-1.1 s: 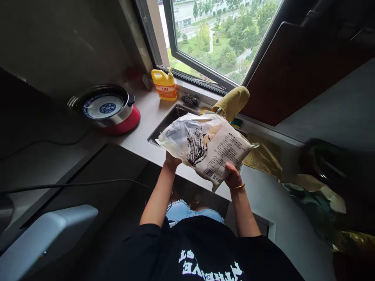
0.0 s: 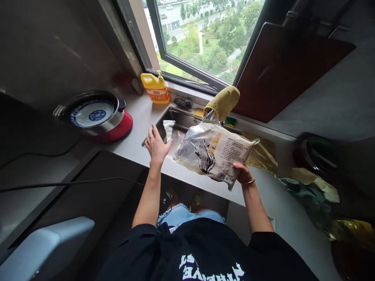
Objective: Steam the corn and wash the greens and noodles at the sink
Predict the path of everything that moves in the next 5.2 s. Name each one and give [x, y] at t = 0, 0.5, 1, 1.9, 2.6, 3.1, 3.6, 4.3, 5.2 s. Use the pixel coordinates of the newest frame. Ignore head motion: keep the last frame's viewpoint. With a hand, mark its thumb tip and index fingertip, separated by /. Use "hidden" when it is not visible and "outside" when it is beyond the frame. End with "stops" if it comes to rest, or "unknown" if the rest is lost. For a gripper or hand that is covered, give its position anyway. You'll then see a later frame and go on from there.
printed plastic corn bag: [212, 153] [218, 156] [221, 158] [232, 161] [231, 164] [229, 165] [228, 175] [224, 172] [223, 181]
yellow corn cob: hidden hidden hidden hidden hidden hidden hidden [212, 164] [221, 175]
left hand: [173, 139]/[159, 126] [193, 139]/[195, 136] [196, 142]/[195, 141] [215, 150]/[223, 158] [225, 166]/[229, 157] [221, 168]/[224, 164] [218, 170]/[220, 164] [215, 173]/[211, 168] [223, 181]/[225, 171]
right hand: [233, 164]/[228, 160] [240, 166]/[239, 167] [244, 164]/[240, 163] [244, 161]/[239, 153] [247, 164]/[245, 161] [243, 174]/[247, 154] [232, 172]/[234, 173] [230, 173]/[227, 171] [232, 177]/[228, 179]

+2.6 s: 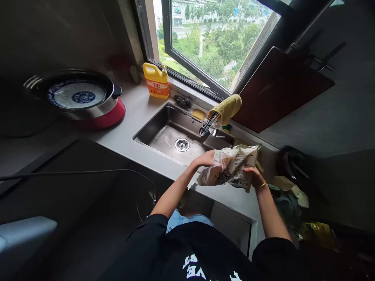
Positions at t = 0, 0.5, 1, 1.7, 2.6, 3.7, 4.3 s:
printed plastic corn bag: [230, 167] [227, 168] [225, 177] [224, 174] [220, 183] [222, 173] [223, 172]
yellow corn cob: hidden hidden hidden [212, 165] [218, 178] [224, 164] [208, 140]
left hand: [225, 169]/[228, 160] [221, 171]/[223, 166] [217, 172]/[219, 166] [217, 174]/[213, 169] [221, 183]/[224, 173] [228, 169]/[227, 158] [203, 123]/[202, 121]
right hand: [244, 169]/[242, 165] [239, 177]/[244, 160] [229, 175]/[230, 176] [228, 176]/[225, 174] [229, 180]/[225, 181] [236, 153]/[233, 164] [242, 157]/[240, 167]

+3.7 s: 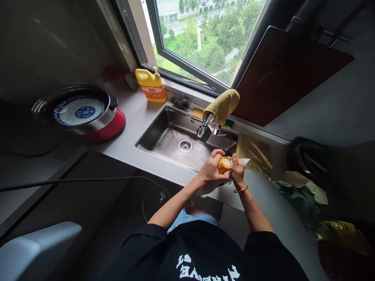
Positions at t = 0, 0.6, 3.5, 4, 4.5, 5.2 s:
printed plastic corn bag: [221, 176] [222, 175] [99, 170] [16, 200] outside hidden
yellow corn cob: [224, 165] [201, 144] [78, 108] stops
left hand: [227, 171]/[225, 161] [189, 130]/[192, 126] [49, 172]/[62, 185] outside outside unknown
right hand: [234, 155]/[233, 166] [241, 158]/[241, 169] [121, 157]/[120, 162] [2, 180]/[27, 184] outside unknown

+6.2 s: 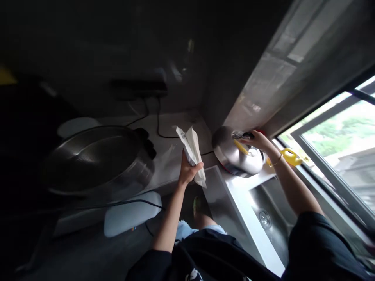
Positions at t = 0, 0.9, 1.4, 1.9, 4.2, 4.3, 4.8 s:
printed plastic corn bag: [192, 154] [224, 139] [234, 133] [260, 129] [258, 131] [258, 131] [256, 136]
steel lid with glass center: [176, 134] [246, 147] [255, 150] stops
red electric steamer pot: [236, 162] [236, 162] [234, 157] [234, 156] hidden [247, 153] [255, 156]
left hand: [201, 161]/[191, 145] [230, 147]/[221, 138] [239, 141]/[232, 129] [259, 140]/[258, 125] [257, 142]/[258, 127] [256, 142]/[258, 127] [255, 147]/[257, 133]

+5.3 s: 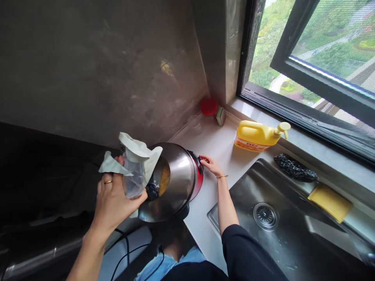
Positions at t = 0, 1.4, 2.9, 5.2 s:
printed plastic corn bag: [135, 165] [131, 169] [78, 225] hidden
steel lid with glass center: [166, 182] [166, 182] [166, 182] [166, 172]
left hand: [144, 186]/[124, 159] [152, 186]/[127, 165] [65, 236]/[98, 205] unknown
right hand: [200, 161]/[198, 157] [199, 157]/[200, 161] [193, 167]/[203, 156] [161, 162]/[168, 155]

